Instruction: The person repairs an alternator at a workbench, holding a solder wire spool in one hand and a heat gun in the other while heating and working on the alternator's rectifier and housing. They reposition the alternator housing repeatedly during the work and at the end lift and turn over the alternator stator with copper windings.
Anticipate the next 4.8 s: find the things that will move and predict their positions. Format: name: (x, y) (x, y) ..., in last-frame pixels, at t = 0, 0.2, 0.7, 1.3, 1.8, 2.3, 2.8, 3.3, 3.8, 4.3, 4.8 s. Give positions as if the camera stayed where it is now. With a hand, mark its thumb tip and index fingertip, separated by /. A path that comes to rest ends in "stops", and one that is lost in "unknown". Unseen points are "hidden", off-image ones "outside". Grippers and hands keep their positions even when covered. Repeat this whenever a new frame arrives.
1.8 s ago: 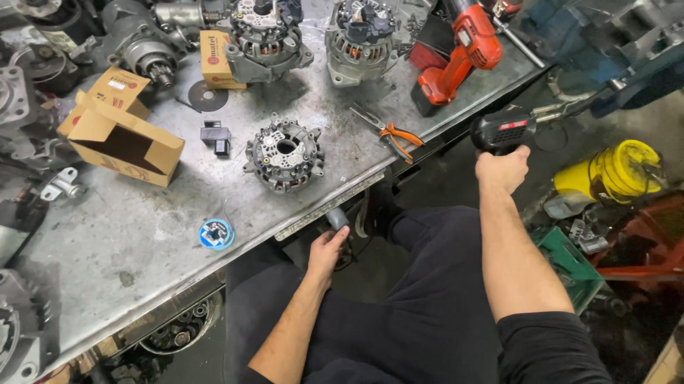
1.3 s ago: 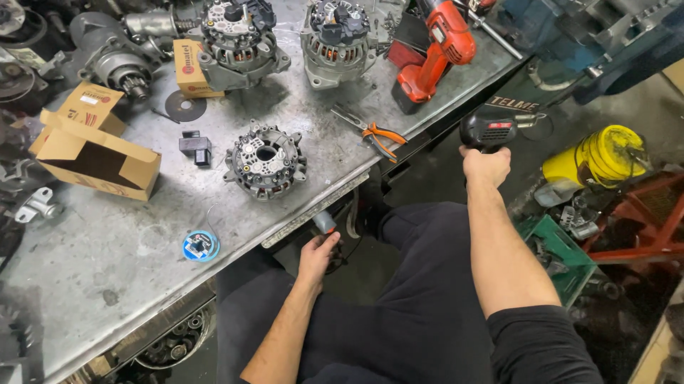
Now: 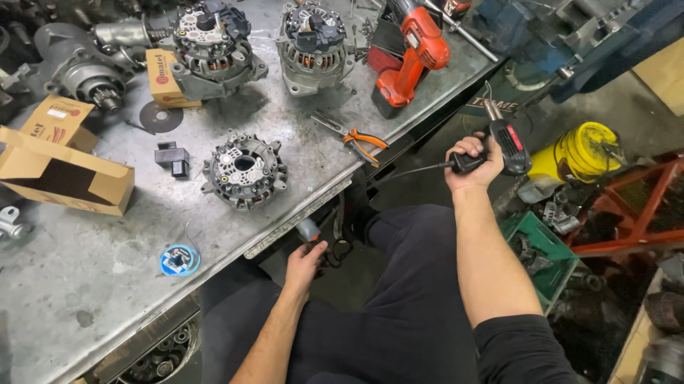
black soldering gun: (504, 145) (503, 141) (520, 144) (532, 146) (503, 189) (404, 230) (389, 233) (374, 236) stops
blue solder wire spool: (178, 259) (178, 259) (178, 259) (178, 259) (178, 259) (180, 265) (190, 259) (238, 259) (228, 262) (213, 277) (201, 269)
left hand: (323, 243)/(326, 247) (324, 243)/(326, 245) (324, 243)/(325, 245) (326, 242)/(327, 244) (232, 264)/(216, 257) (196, 277)/(153, 256) (194, 267)/(166, 245) (218, 265)/(227, 248) (222, 268)/(207, 244) (191, 272)/(205, 256) (210, 267)/(194, 251)
right hand: (492, 135)/(483, 137) (486, 137)/(478, 134) (509, 145)/(502, 136) (516, 155)/(510, 143) (475, 215)/(462, 194) (387, 273)/(371, 253) (376, 279)/(361, 261) (365, 284)/(350, 265) stops

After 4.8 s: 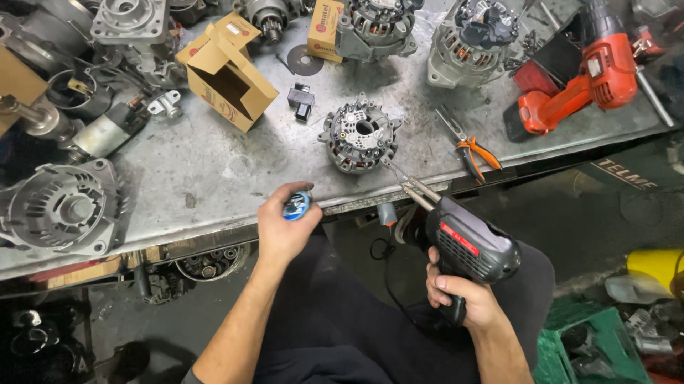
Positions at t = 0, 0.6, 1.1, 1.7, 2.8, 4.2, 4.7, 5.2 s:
black soldering gun: (470, 243) (466, 240) (458, 236) stops
blue solder wire spool: (296, 205) (339, 178) (340, 177) (340, 178) (343, 180) (347, 179) stops
left hand: (315, 205)/(307, 185) (349, 184)/(344, 165) (350, 182)/(345, 164) (351, 183)/(345, 165) (352, 184)/(346, 166) stops
right hand: (441, 282)/(431, 258) (434, 279)/(426, 255) (427, 274)/(418, 252) stops

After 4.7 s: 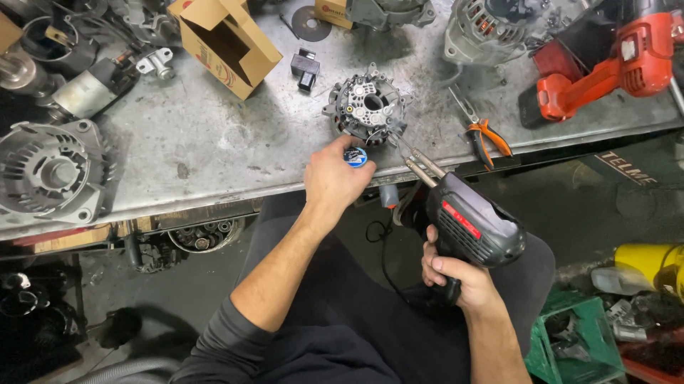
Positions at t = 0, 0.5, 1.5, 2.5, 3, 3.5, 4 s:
left hand: (367, 164)/(360, 145) (368, 165)/(361, 144) (360, 158)/(355, 132) stops

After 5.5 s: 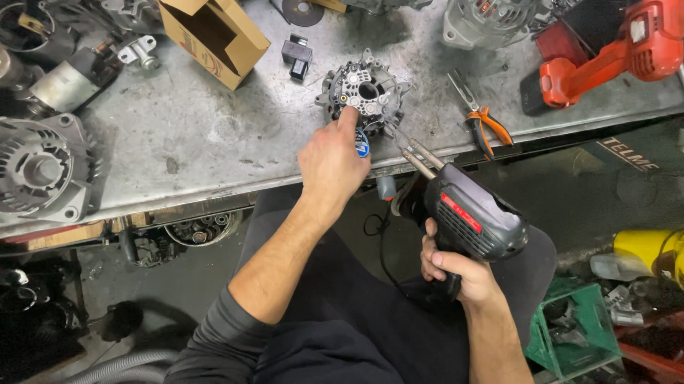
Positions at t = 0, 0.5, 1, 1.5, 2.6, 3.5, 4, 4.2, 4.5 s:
black soldering gun: (473, 214) (475, 214) (475, 214) (476, 214) (487, 214) (483, 221) (495, 224) (494, 226) (486, 226)
blue solder wire spool: (361, 145) (365, 144) (365, 145) (366, 144) (330, 161) (357, 171) (378, 181) (357, 160) (364, 140)
alternator stator with rectifier: (362, 96) (362, 96) (362, 96) (362, 96) (362, 96) (372, 107) (393, 102) stops
left hand: (358, 148)/(351, 121) (359, 145)/(353, 119) (359, 149)/(354, 121) (360, 147)/(356, 120) (347, 173)/(328, 131) (372, 187)/(324, 117) (384, 200)/(356, 118) (366, 173)/(354, 122) (365, 146)/(358, 104)
right hand: (435, 258)/(429, 231) (437, 258)/(431, 234) (435, 259)/(431, 233) (438, 259)/(433, 232) (443, 263)/(435, 223) (441, 269)/(436, 233) (450, 271)/(447, 234) (450, 271)/(447, 238) (446, 272)/(442, 238)

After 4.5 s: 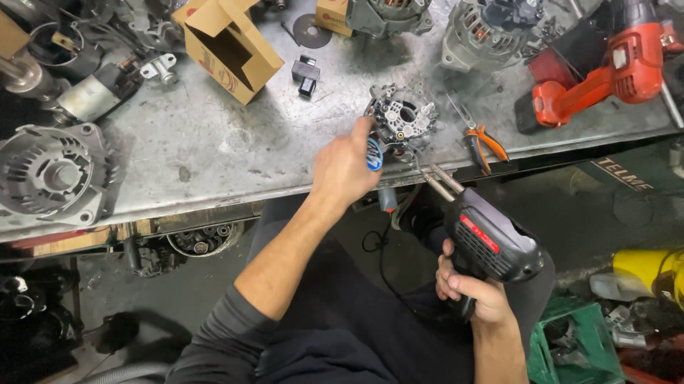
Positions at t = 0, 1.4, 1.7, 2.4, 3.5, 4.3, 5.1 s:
black soldering gun: (489, 238) (488, 238) (487, 237) (486, 237) (514, 246) (637, 198) (464, 242)
blue solder wire spool: (373, 156) (387, 159) (386, 160) (387, 159) (376, 159) (358, 157) (383, 163)
left hand: (374, 161)/(368, 122) (375, 163)/(382, 134) (375, 166)/(381, 135) (377, 166)/(381, 135) (374, 166)/(373, 136) (362, 160)/(355, 132) (375, 172)/(381, 137)
right hand: (452, 282)/(447, 250) (448, 281)/(445, 252) (447, 281)/(444, 251) (448, 281)/(445, 251) (462, 277)/(466, 244) (584, 184)/(643, 182) (426, 264)/(446, 261)

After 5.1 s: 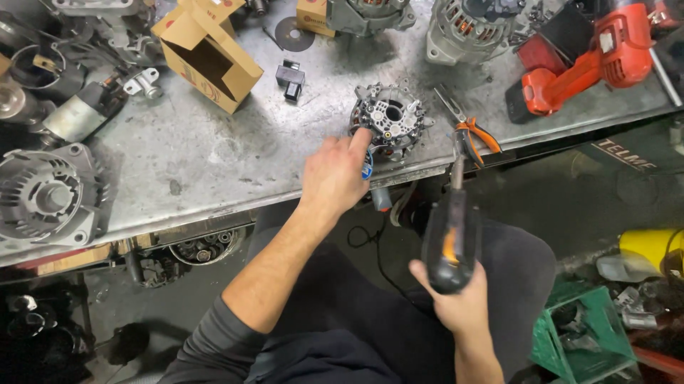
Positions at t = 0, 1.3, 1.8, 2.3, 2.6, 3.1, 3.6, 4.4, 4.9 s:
black soldering gun: (452, 241) (398, 241) (399, 254) (397, 253) (397, 254) (396, 257) (412, 254) (420, 255) (426, 254)
blue solder wire spool: (367, 166) (357, 163) (350, 162) (350, 162) (350, 163) (350, 163) (349, 163) (353, 165) (363, 166)
left hand: (359, 176)/(363, 140) (353, 174)/(353, 137) (345, 170)/(344, 140) (346, 170)/(344, 134) (346, 169)/(345, 136) (348, 169)/(344, 138) (347, 169)/(342, 140) (348, 173)/(347, 141) (353, 173)/(358, 140)
right hand: (415, 265)/(436, 261) (399, 266)/(414, 250) (385, 283)/(393, 264) (384, 281)/(391, 264) (394, 279)/(394, 262) (393, 283)/(396, 264) (389, 287)/(404, 269) (394, 290)/(405, 281) (399, 289)/(409, 285)

